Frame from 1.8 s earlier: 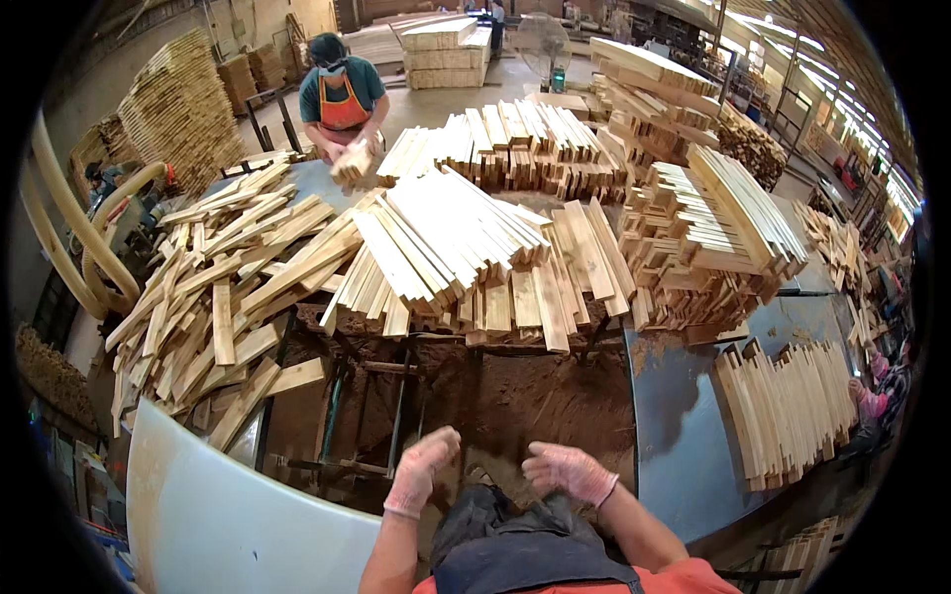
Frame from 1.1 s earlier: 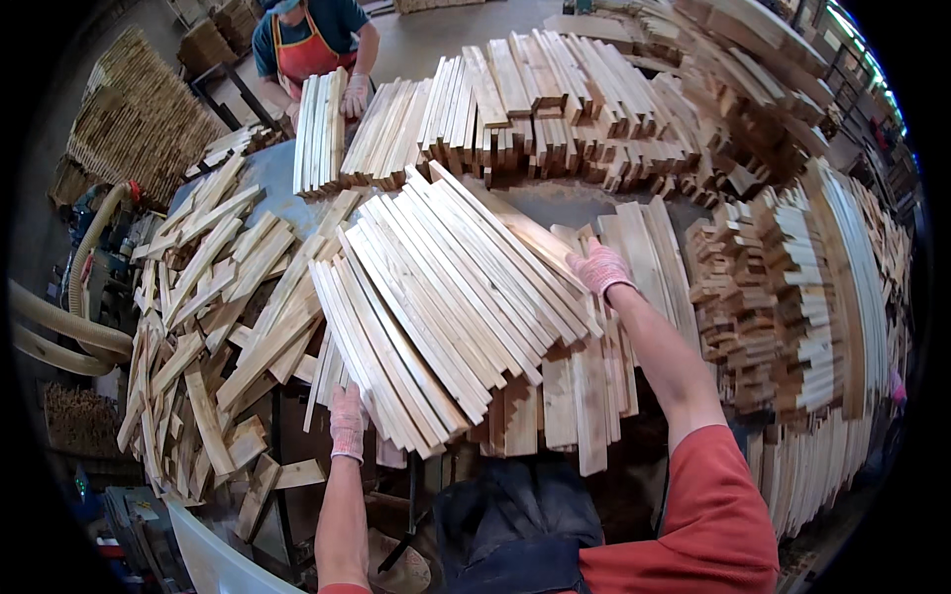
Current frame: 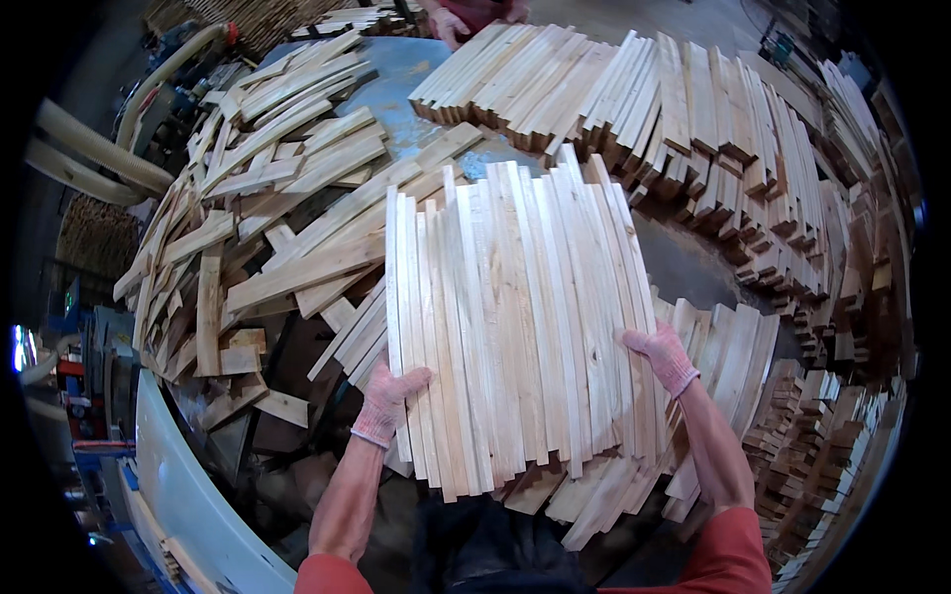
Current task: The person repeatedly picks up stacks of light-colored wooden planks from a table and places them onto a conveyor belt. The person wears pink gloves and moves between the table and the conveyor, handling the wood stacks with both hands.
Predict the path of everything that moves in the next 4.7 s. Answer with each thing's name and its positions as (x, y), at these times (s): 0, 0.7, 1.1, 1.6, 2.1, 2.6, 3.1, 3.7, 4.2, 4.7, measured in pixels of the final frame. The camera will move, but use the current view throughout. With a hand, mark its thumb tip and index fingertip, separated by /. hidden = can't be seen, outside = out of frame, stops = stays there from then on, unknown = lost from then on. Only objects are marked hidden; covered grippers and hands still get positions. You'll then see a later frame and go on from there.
wide bundle of pale wooden slats: (516, 327) (321, 471) outside outside (207, 575) stops
row of mixed pale wooden planks: hidden hidden hidden hidden hidden hidden (585, 414) (585, 414) (585, 414) (609, 418)
left hand: (428, 373)/(419, 340) (307, 526)/(272, 480) outside outside/(242, 593) (213, 588)/(211, 588) (217, 592)/(216, 583) outside/(187, 586) outside/(359, 591) (479, 513)/(460, 471) (542, 504)/(528, 473)
right hand: (623, 336)/(623, 323) (500, 420)/(494, 385) (275, 563)/(269, 542) (248, 570)/(249, 551) (222, 560)/(227, 541) (218, 563)/(223, 538) outside outside (551, 536)/(604, 523) (561, 519)/(610, 497)

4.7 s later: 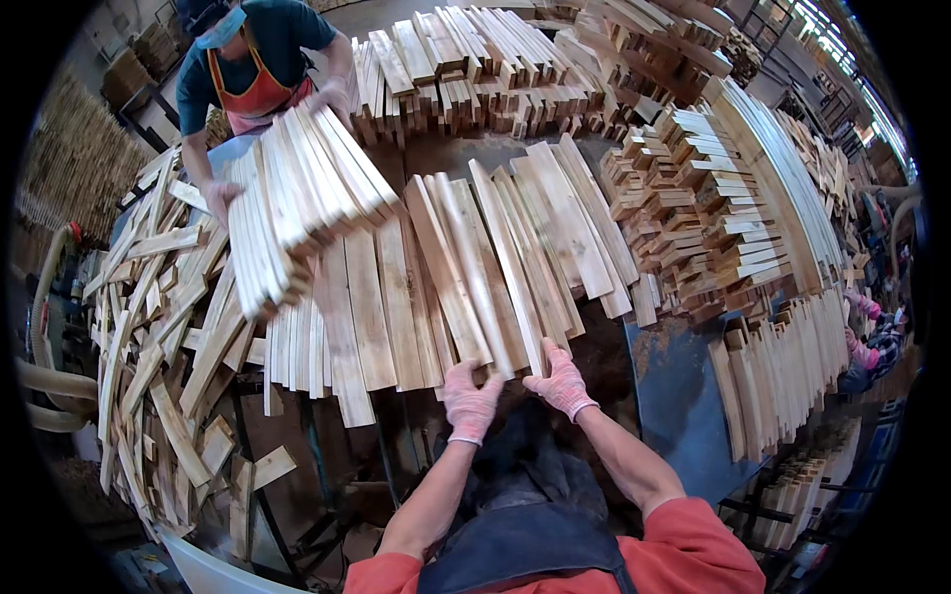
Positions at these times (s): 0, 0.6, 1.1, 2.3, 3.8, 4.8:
bundle of pale knotty wooden slats: (297, 200) (297, 200) (297, 200) (351, 265) (298, 481) hidden
left hand: (494, 375)/(463, 362) (509, 377)/(454, 376) (522, 367)/(462, 367) (317, 315)/(321, 310) (375, 562)/(301, 570) unknown
right hand: (528, 381)/(551, 338) (547, 376)/(546, 344) (547, 356)/(553, 323) (430, 285)/(459, 275) (391, 393)/(389, 375) outside

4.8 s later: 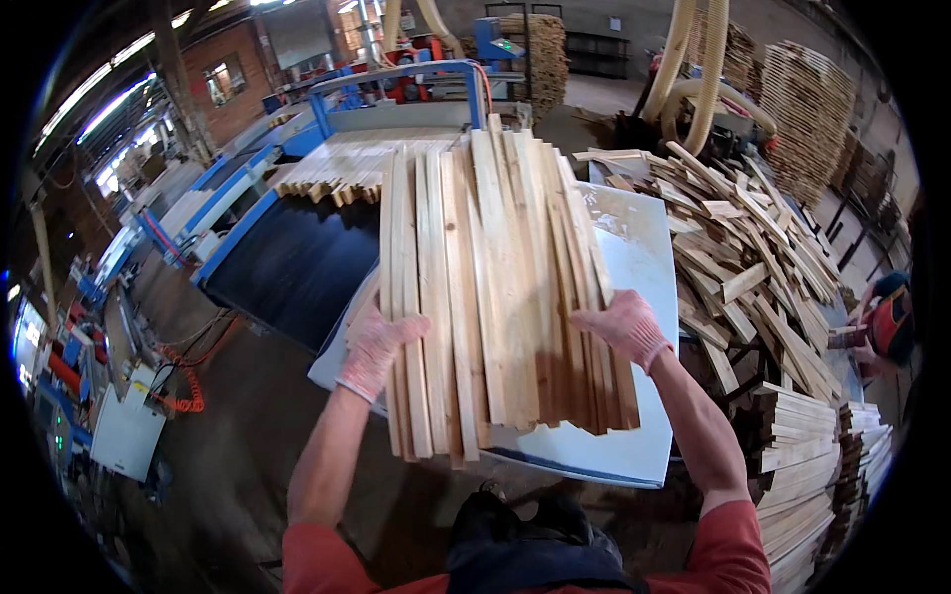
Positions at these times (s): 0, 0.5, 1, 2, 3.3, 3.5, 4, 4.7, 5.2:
bundle of pale knotty wooden slats: (498, 290) (489, 295) (524, 292) hidden hidden hidden hidden hidden hidden
long pinkish wooden plank: hidden hidden hidden (788, 559) (801, 565) (803, 572) hidden hidden hidden
left hand: (426, 321)/(414, 284) (434, 295)/(428, 295) (489, 238)/(496, 219) (709, 534)/(706, 526) (736, 526)/(727, 539) (734, 524)/(725, 540) (742, 522)/(726, 539) (762, 512)/(747, 528) (769, 505)/(753, 511)
right hand: (576, 322)/(603, 329) (537, 306)/(563, 325) (621, 401)/(628, 387) (703, 577)/(698, 576) outside outside outside (763, 560)/(755, 574) (756, 567)/(745, 580)

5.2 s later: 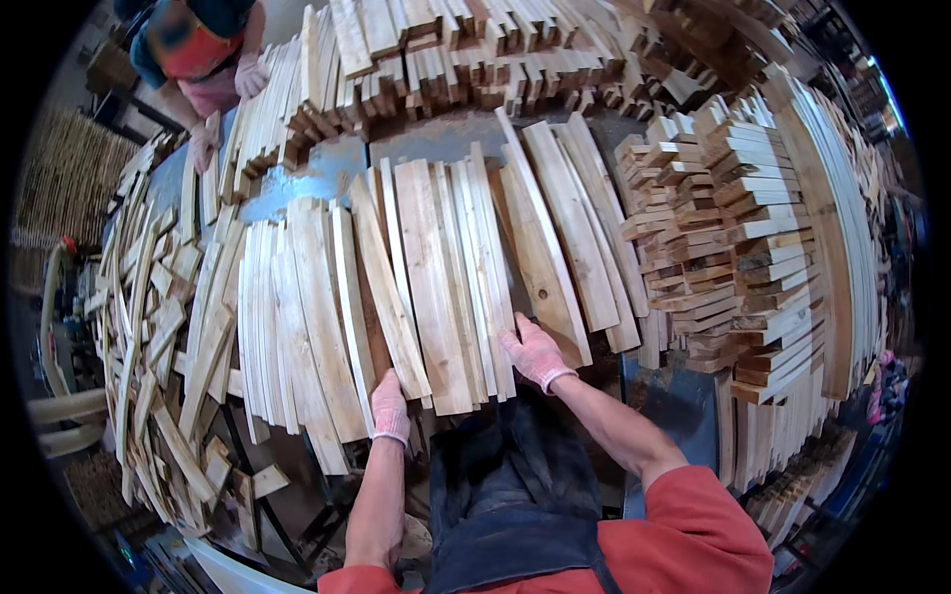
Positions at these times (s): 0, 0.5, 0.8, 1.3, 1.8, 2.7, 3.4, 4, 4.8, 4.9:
small bunch of broad wooden planks: (330, 324) (330, 324) (330, 324) (330, 324) (330, 324) (330, 324) (330, 324) (337, 321) (348, 319) (353, 315)
long pinkish wooden plank: (547, 235) (547, 235) (547, 235) (547, 235) (525, 238) (499, 240) stops
flat pale wooden plank: (575, 226) (575, 226) (575, 226) (575, 226) (575, 226) (510, 263) (521, 264) stops
pale wooden plank: hidden (596, 241) (596, 241) (596, 241) (596, 241) (596, 241) (542, 256) (543, 247) (520, 274) (520, 274)
left hand: (394, 362)/(408, 366) (420, 342)/(399, 332) (419, 342)/(412, 328) (414, 319)/(387, 318) (443, 342)/(399, 313) (504, 368)/(480, 326) (543, 348)/(521, 309) (348, 396)/(304, 391) (336, 383)/(319, 370) (353, 376)/(327, 361)
right hand: (502, 334)/(526, 314) (503, 354)/(518, 335) (504, 355)/(530, 326) (480, 350)/(504, 315) (537, 356)/(551, 346) (491, 327)/(494, 303) (536, 304)/(539, 281) (530, 281)/(545, 257) (367, 356)/(380, 337) (368, 354)/(380, 337)

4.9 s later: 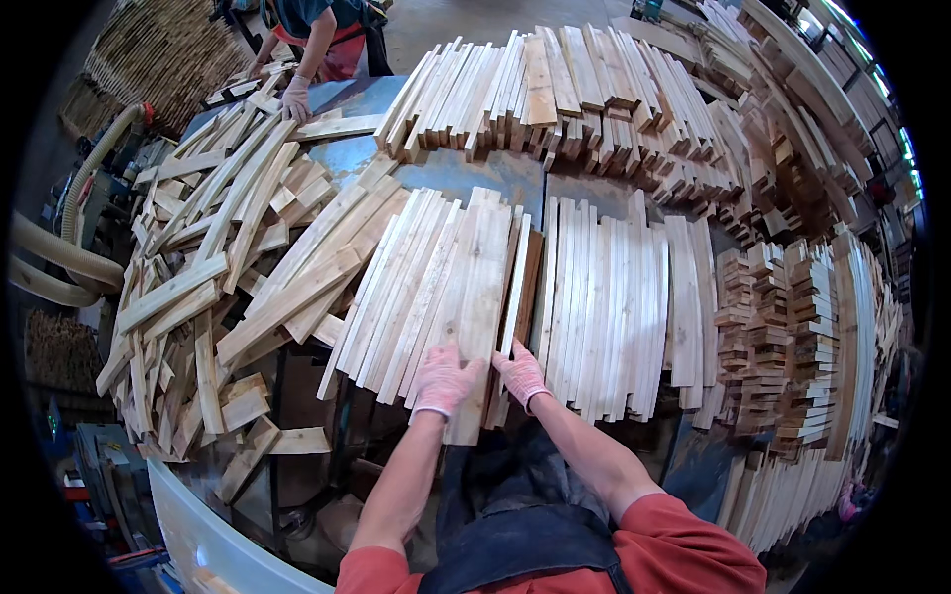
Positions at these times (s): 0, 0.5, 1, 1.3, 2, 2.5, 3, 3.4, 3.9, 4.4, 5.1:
small bunch of broad wooden planks: (486, 312) (491, 312) (480, 317) (478, 317) (500, 323) (522, 335) (399, 489) outside outside (277, 554) (266, 591)
left hand: (476, 366)/(448, 344) (497, 352)/(476, 346) (462, 357)/(436, 341) (469, 356)/(437, 331) (493, 385)/(462, 369) (527, 435)/(497, 383) (506, 539)/(419, 519) outside outside outside outside
right hand: (495, 351)/(504, 340) (502, 352)/(506, 346) (495, 387)/(514, 380) (482, 380)/(506, 365) (519, 345)/(518, 338) (526, 358)/(521, 347) (424, 500)/(398, 470) outside/(342, 583) (282, 587)/(287, 587) (253, 554)/(260, 536) (213, 557)/(208, 542)

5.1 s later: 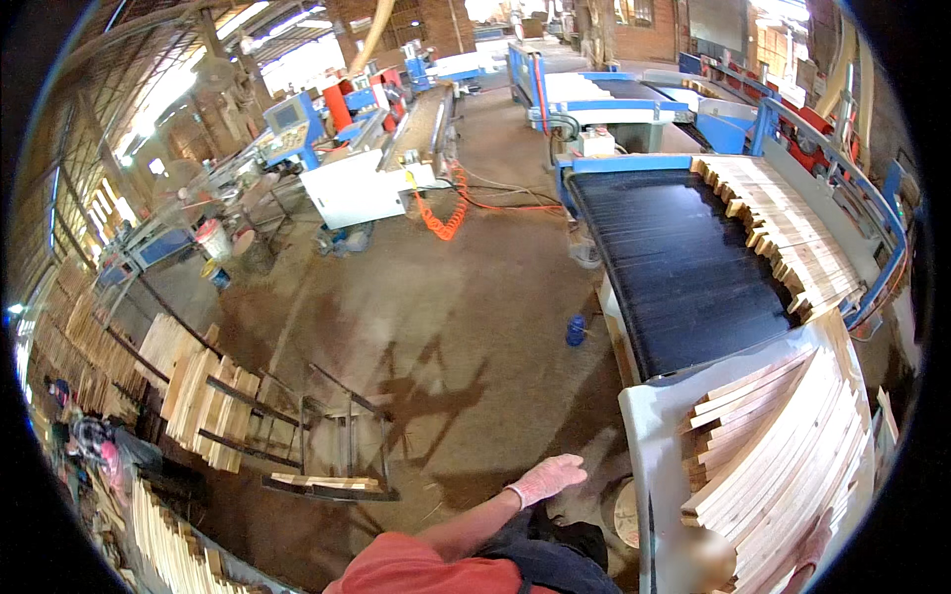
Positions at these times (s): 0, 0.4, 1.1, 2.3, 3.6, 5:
left hand: (582, 474)/(580, 462) (545, 417)/(547, 410) (492, 427)/(491, 424) (481, 434)/(480, 437) stops
right hand: (831, 508)/(832, 503) (822, 520)/(825, 523) (830, 513)/(821, 533) stops

